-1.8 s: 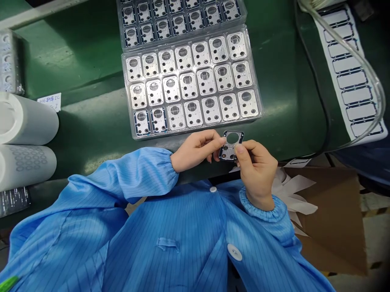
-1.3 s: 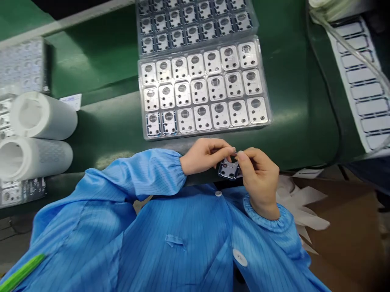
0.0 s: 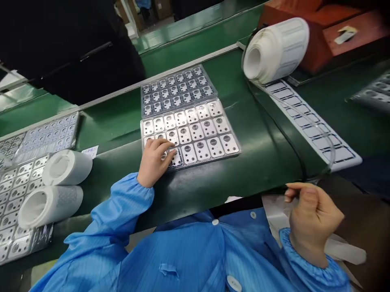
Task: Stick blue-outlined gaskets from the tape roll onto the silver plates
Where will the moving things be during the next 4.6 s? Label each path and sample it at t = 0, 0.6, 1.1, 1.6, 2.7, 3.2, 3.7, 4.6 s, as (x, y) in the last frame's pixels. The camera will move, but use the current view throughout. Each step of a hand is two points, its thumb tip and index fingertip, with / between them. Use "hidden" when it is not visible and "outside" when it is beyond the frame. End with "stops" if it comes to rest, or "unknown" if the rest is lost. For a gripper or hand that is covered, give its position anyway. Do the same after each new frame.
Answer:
silver plate: (189, 154) (189, 154) (189, 154) (189, 154) (189, 154) (189, 154) (189, 154) (202, 164)
blue-outlined gasket: hidden hidden (336, 201) (361, 188) (369, 198) (337, 194) (305, 191) (237, 160)
white gasket tape strip: (310, 126) (292, 120) (299, 121) (310, 120) (305, 124) (302, 128) (300, 122) (300, 122)
left hand: (173, 150)/(173, 146) (196, 164)/(187, 150) (319, 208)/(320, 181) (341, 192)/(347, 182) (342, 196)/(346, 191) (371, 259)/(365, 207) (218, 188)/(221, 181) (203, 164)/(203, 155)
right hand: (304, 185)/(286, 186) (341, 171)/(316, 169) (361, 205)/(365, 185) (380, 195)/(374, 191) outside unknown

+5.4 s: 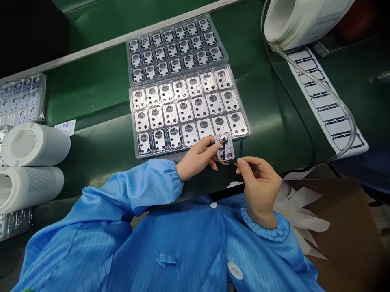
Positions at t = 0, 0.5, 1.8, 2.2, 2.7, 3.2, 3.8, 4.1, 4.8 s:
right hand: (238, 160)/(238, 161) (235, 161)/(235, 161) (236, 161)/(235, 161) (235, 162)/(235, 162) (236, 161)/(235, 161) (236, 162)/(235, 162) (236, 163)/(232, 162) (237, 168)/(229, 160) (241, 166)/(235, 156)

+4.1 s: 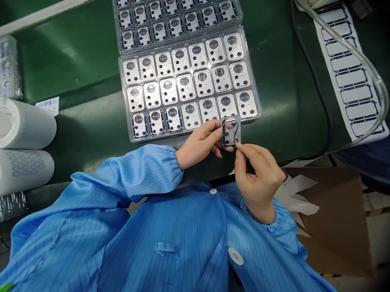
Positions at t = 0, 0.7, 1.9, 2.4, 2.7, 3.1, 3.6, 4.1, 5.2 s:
silver plate: (231, 131) (230, 131) (232, 136) (235, 142) (235, 143) stops
blue-outlined gasket: (230, 131) (230, 131) (232, 136) (235, 142) (235, 143) stops
left hand: (229, 127)/(231, 128) (228, 127)/(230, 129) (231, 131)/(232, 135) (234, 137)/(235, 139) (234, 138)/(235, 141) (231, 138)/(234, 143) (231, 140)/(236, 144) (229, 141)/(237, 143) (229, 139)/(238, 140)
right hand: (241, 154)/(233, 145) (245, 153)/(240, 141) (250, 149)/(248, 140) (238, 143)/(237, 146) (241, 143)/(238, 147) (244, 141)/(241, 128) (248, 147)/(241, 143) (251, 141)/(242, 137) (247, 143)/(257, 125)

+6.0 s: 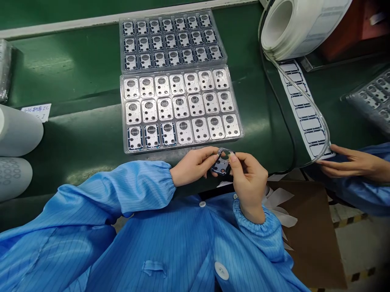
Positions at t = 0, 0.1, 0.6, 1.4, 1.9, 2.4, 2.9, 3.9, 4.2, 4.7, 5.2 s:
silver plate: (223, 161) (223, 161) (224, 161) (218, 162) (183, 132) (184, 131) stops
blue-outlined gasket: (223, 161) (223, 161) (224, 161) (218, 162) (183, 132) (184, 131) stops
blue-outlined gasket: hidden hidden hidden hidden hidden hidden (285, 174) (335, 181) (334, 183) (323, 189) (310, 196)
white gasket tape strip: (305, 111) (305, 111) (305, 111) (305, 111) (305, 111) (305, 111) (296, 107) (310, 106) (305, 107) (304, 116) (309, 112)
left hand: (220, 157)/(227, 157) (220, 157)/(226, 156) (223, 161)/(226, 154) (224, 153)/(222, 156) (184, 121)/(183, 116) (189, 132)/(190, 124) (288, 198)/(291, 192) (319, 180)/(322, 173) (322, 185)/(321, 175) (278, 219)/(289, 203) (202, 135)/(200, 119)
right hand: (232, 156)/(229, 161) (232, 156)/(229, 162) (232, 155)/(230, 161) (217, 174)/(222, 158) (234, 169)/(236, 156) (329, 180)/(315, 175) (294, 176)/(292, 167) (370, 194)/(371, 180) (376, 204)/(354, 193) unknown

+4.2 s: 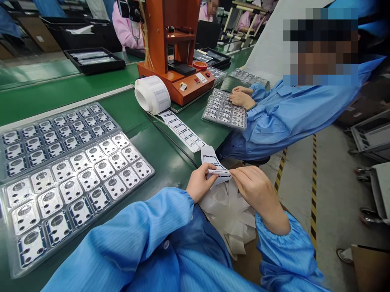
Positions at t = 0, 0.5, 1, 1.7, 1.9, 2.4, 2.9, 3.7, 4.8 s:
silver plate: (115, 188) (115, 188) (115, 188) (118, 188) (138, 200) (145, 198) stops
blue-outlined gasket: (219, 173) (210, 183) (196, 198) (160, 188) (158, 189) (158, 192) (154, 196) (153, 196) (149, 196)
left hand: (218, 177)/(216, 170) (214, 221)/(215, 201) (119, 196)/(115, 182) (119, 194)/(118, 187) (139, 199)/(139, 197) (144, 197)/(146, 201) (145, 197)/(149, 201) stops

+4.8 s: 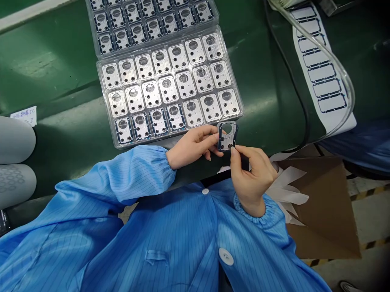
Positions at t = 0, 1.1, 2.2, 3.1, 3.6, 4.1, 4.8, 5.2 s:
silver plate: (227, 135) (227, 135) (226, 134) (229, 137) (229, 139) (229, 140) (228, 140) (230, 143)
left hand: (225, 135)/(224, 140) (227, 135)/(227, 138) (225, 132)/(223, 138) (228, 135)/(226, 141) (229, 138)/(228, 141) (228, 134)/(230, 141) (230, 150)/(224, 143) (227, 151)/(228, 146)
right hand: (235, 151)/(231, 149) (238, 155)/(229, 145) (239, 156)/(235, 142) (236, 149)/(234, 143) (230, 147)/(230, 144) (232, 147)/(236, 136) (237, 141)/(237, 128) (235, 139)/(236, 122)

